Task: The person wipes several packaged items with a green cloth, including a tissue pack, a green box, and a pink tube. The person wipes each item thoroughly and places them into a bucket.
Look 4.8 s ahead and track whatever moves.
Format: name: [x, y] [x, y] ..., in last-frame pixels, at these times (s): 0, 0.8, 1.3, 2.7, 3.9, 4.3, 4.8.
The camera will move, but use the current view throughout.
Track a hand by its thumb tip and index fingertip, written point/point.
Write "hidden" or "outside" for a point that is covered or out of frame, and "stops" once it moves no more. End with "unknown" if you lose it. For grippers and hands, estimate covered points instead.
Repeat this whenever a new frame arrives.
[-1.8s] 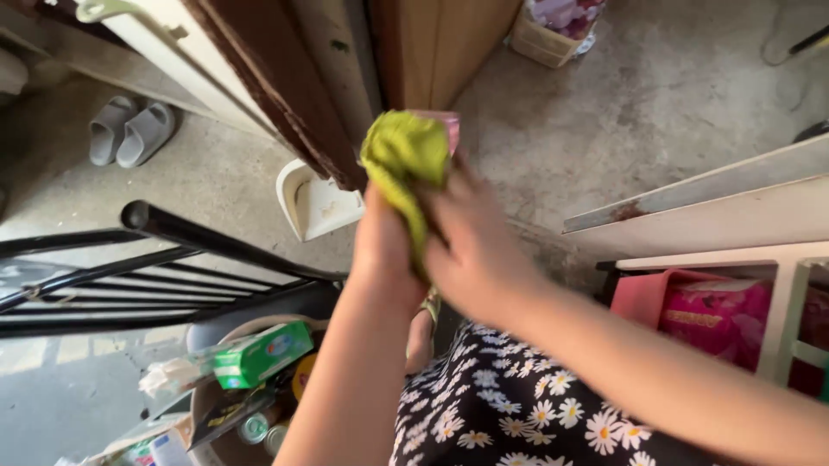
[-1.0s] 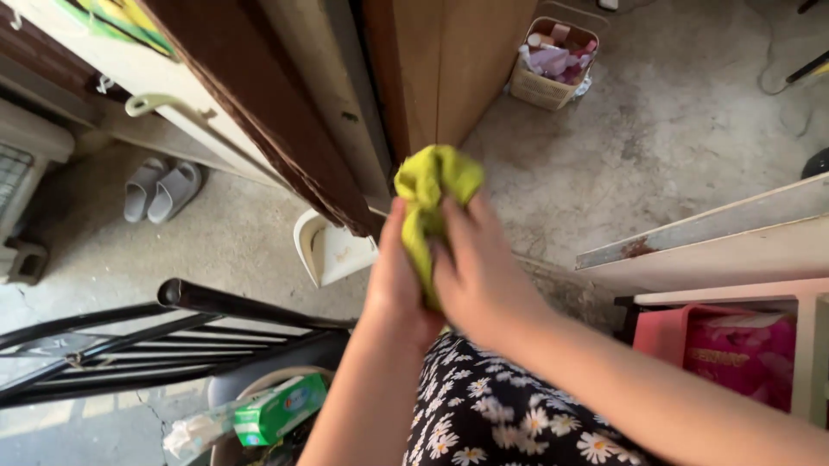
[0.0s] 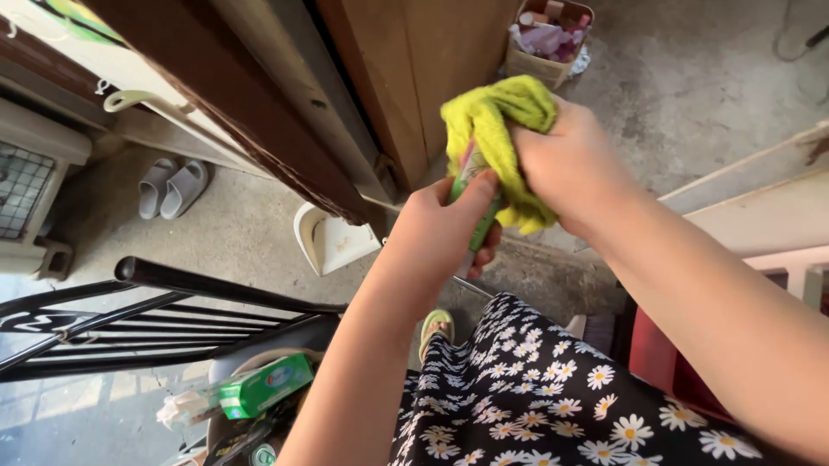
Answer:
lime green cloth: [499, 136] [505, 144] [602, 142] [680, 216] [702, 239] [700, 260] [706, 166]
pink and green tube: [477, 194] [488, 192] [469, 214] hidden [694, 237] [668, 255] [728, 125]
left hand: [493, 170]/[500, 192] [513, 186]/[488, 211] [446, 169]/[491, 225] [676, 143]/[684, 202] [731, 248]/[682, 256] [699, 257]/[654, 261] [673, 92]/[734, 147]
right hand: [497, 121]/[479, 112] [509, 122]/[501, 128] [621, 104]/[616, 104] [709, 197]/[697, 165] [750, 180]/[697, 192] [723, 204]/[685, 237] [683, 191]/[693, 152]

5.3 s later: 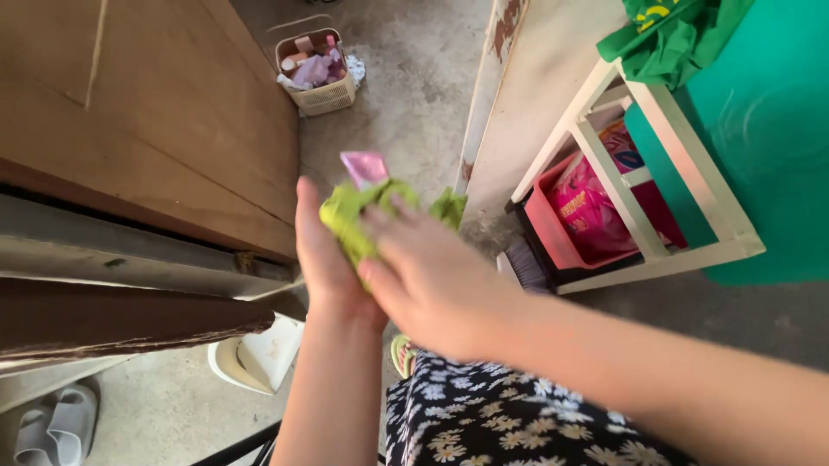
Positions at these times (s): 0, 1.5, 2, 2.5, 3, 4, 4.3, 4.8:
lime green cloth: [369, 211] [373, 183] [381, 188] [441, 167] [334, 166] [275, 235] [292, 189] [274, 225]
pink and green tube: [367, 172] hidden [380, 147] [397, 176] hidden hidden hidden hidden
left hand: [307, 189]/[386, 176] [374, 185]/[402, 155] [354, 177]/[387, 159] [376, 166]/[397, 148] [324, 182]/[355, 154] [210, 238]/[287, 193] [228, 213]/[290, 178] [217, 234]/[285, 205]
right hand: [373, 262]/[359, 208] [387, 181]/[361, 148] [383, 204]/[385, 156] [415, 147]/[397, 163] [345, 194]/[331, 173] [279, 265]/[266, 210] [272, 179]/[272, 163] [281, 265]/[269, 218]

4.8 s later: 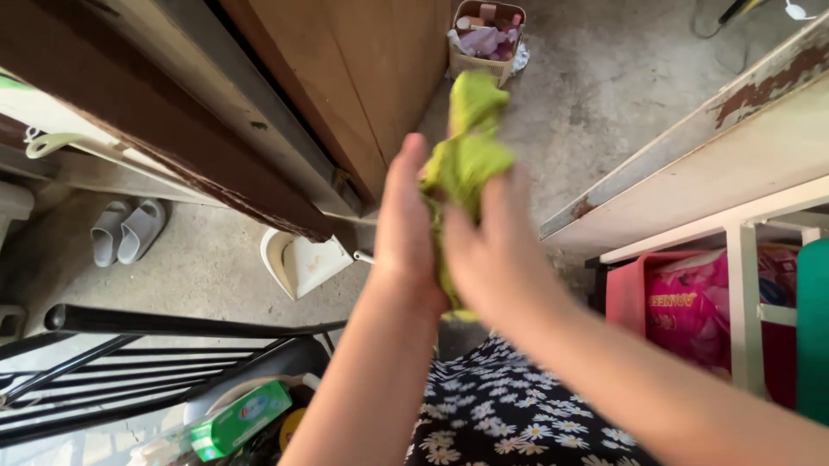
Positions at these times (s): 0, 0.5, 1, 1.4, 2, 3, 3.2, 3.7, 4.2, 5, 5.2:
lime green cloth: [466, 162] [528, 155] [546, 159] [600, 137] [496, 93] [442, 136] [431, 145] [604, 184] [614, 116] [489, 132] [434, 149]
pink and green tube: hidden [508, 229] [526, 246] [455, 192] [486, 251] hidden hidden [520, 248] [545, 91] [391, 138] [361, 195]
left hand: [411, 141]/[481, 147] [501, 178]/[516, 189] [519, 211]/[506, 226] [439, 155]/[460, 143] [466, 142]/[529, 133] [388, 123]/[472, 132] [384, 117]/[460, 127] [541, 215]/[572, 215] [541, 104]/[542, 96] [390, 124]/[418, 104] [388, 155]/[421, 132]
right hand: [451, 204]/[463, 152] [536, 125]/[512, 134] [522, 145]/[526, 143] [582, 125]/[585, 103] [470, 112]/[492, 71] [433, 193]/[462, 148] [411, 211]/[435, 166] [598, 137]/[587, 131] [594, 111]/[547, 96] [463, 170]/[508, 105] [421, 177]/[434, 132]

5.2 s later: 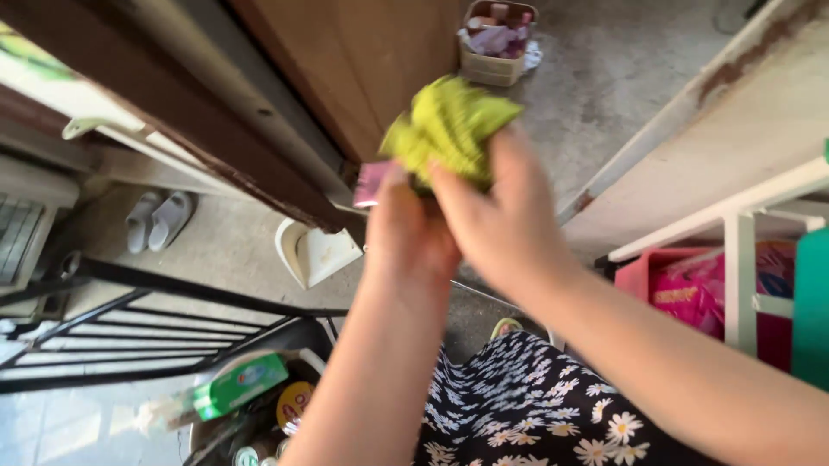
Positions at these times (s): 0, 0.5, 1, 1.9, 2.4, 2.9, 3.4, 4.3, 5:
lime green cloth: [449, 132] [465, 173] [379, 247] [548, 205] [661, 224] [347, 300] [561, 240] [418, 289] [397, 297]
pink and green tube: [376, 185] [399, 218] [371, 177] [495, 279] [458, 262] [469, 232] [462, 293] hidden hidden
left hand: [403, 145]/[435, 122] [353, 194]/[383, 172] [322, 206]/[395, 190] [487, 310]/[504, 227] [460, 284]/[476, 253] [434, 236]/[480, 227] [428, 273]/[481, 272] [408, 293]/[438, 272] [351, 305]/[385, 290]
right hand: [436, 160]/[449, 116] [453, 140]/[439, 140] [390, 300]/[359, 245] [524, 180]/[536, 186] [651, 185]/[690, 184] [369, 313]/[384, 263] [554, 225]/[568, 208] [407, 294]/[409, 262] [380, 284]/[391, 265]

